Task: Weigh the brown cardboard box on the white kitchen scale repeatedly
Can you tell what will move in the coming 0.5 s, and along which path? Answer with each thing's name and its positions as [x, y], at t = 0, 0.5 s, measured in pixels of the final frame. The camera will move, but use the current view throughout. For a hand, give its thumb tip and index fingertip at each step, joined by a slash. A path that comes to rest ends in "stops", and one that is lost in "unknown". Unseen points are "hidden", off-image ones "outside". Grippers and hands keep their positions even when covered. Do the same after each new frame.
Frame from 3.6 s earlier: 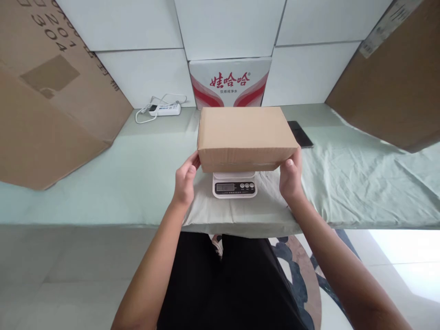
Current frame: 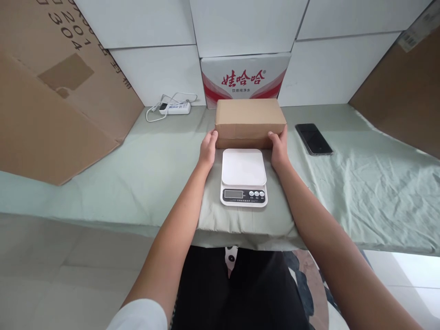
small brown cardboard box: [250, 123] [255, 130]
left hand: [215, 129]/[220, 130] [203, 157]/[212, 143]
right hand: [267, 133]/[273, 117] [278, 156]/[297, 122]

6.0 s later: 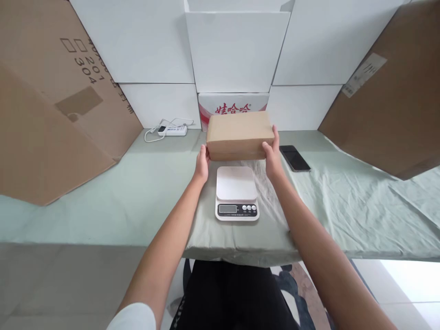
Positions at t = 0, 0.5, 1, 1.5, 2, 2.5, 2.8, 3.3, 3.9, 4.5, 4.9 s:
small brown cardboard box: [240, 135] [239, 144] [238, 144] [244, 153] [243, 166] [244, 165] [245, 141] [234, 146] [235, 146] [246, 165] [247, 166]
right hand: [262, 145]/[272, 126] [261, 151]/[268, 135] [258, 152]/[265, 136] [278, 179]/[283, 150] [278, 187]/[281, 163] [281, 187]/[285, 162] [287, 163]/[289, 137] [258, 154]/[263, 139] [253, 157]/[262, 139] [273, 191]/[285, 165] [278, 189]/[289, 163]

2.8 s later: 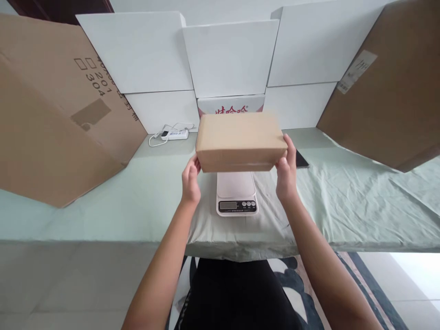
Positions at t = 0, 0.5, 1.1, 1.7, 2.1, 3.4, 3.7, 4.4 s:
small brown cardboard box: [241, 141] [232, 147] [233, 147] [243, 164] [244, 164] [233, 146] [236, 140] [242, 165]
left hand: [190, 164]/[203, 151] [199, 151]/[207, 152] [203, 152]/[210, 149] [203, 189]/[209, 171] [201, 187]/[207, 170] [204, 152]/[209, 151] unknown
right hand: [279, 159]/[281, 135] [255, 153]/[259, 138] [250, 156]/[258, 139] [269, 187]/[280, 162] [273, 184]/[283, 160] [251, 156]/[258, 139] [253, 153]/[266, 134] [270, 184]/[280, 159]

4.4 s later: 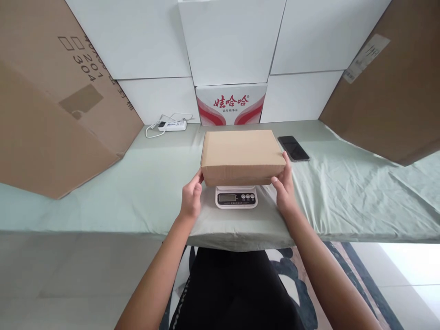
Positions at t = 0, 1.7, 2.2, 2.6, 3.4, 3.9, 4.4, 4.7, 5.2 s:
small brown cardboard box: [243, 157] [235, 137] [238, 131] [242, 155] [242, 157] [237, 121] [236, 137] [236, 137] [239, 128]
left hand: [198, 182]/[206, 166] [187, 138]/[194, 137] [195, 157]/[203, 142] [195, 184]/[205, 165] [195, 180]/[204, 163] [193, 137]/[207, 138] [182, 139]/[191, 140] [191, 139]/[199, 139] [195, 150]/[207, 142]
right hand: [270, 177]/[281, 151] [263, 142]/[268, 127] [270, 153]/[274, 126] [277, 183]/[281, 153] [280, 179]/[285, 150] [268, 135]/[272, 112] [269, 136]/[273, 128] [257, 143]/[260, 129] [261, 149]/[270, 124]

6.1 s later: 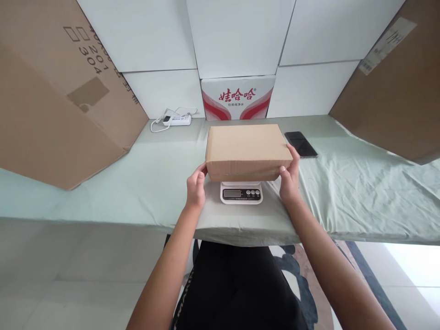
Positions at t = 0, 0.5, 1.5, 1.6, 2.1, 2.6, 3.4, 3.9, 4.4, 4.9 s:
left hand: [200, 171]/[211, 161] [189, 166]/[196, 154] [193, 164]/[200, 159] [194, 164]/[201, 159] [200, 164]/[205, 161] [202, 165]/[207, 162] [201, 162]/[205, 159] [208, 164]/[215, 161] [206, 164]/[214, 158] [204, 166]/[211, 155]
right hand: [280, 167]/[285, 145] [287, 156]/[288, 145] [282, 157]/[276, 163] [282, 157]/[276, 164] [280, 158]/[277, 164] [275, 158]/[275, 165] [281, 154]/[278, 166] unknown

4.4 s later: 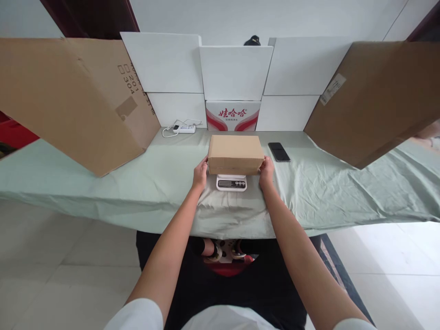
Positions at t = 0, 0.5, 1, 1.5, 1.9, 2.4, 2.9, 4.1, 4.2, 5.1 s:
small brown cardboard box: [236, 154] [236, 154] [236, 154] [232, 140] [235, 131] [234, 141] [233, 141] [236, 133] [235, 130] [234, 149]
left hand: [207, 161]/[213, 158] [206, 162]/[211, 155] [205, 161]/[209, 153] [204, 151]/[208, 146] [208, 136]/[214, 135] [211, 146]/[215, 145] [190, 164]/[192, 158] [215, 145]/[218, 139] [213, 145]/[216, 137] [207, 161]/[208, 153]
right hand: [267, 156]/[260, 159] [267, 156]/[261, 157] [267, 159]/[261, 157] [264, 144]/[257, 136] [252, 146]/[255, 129] [251, 149]/[254, 136] [251, 150]/[253, 135] [255, 146]/[258, 130] unknown

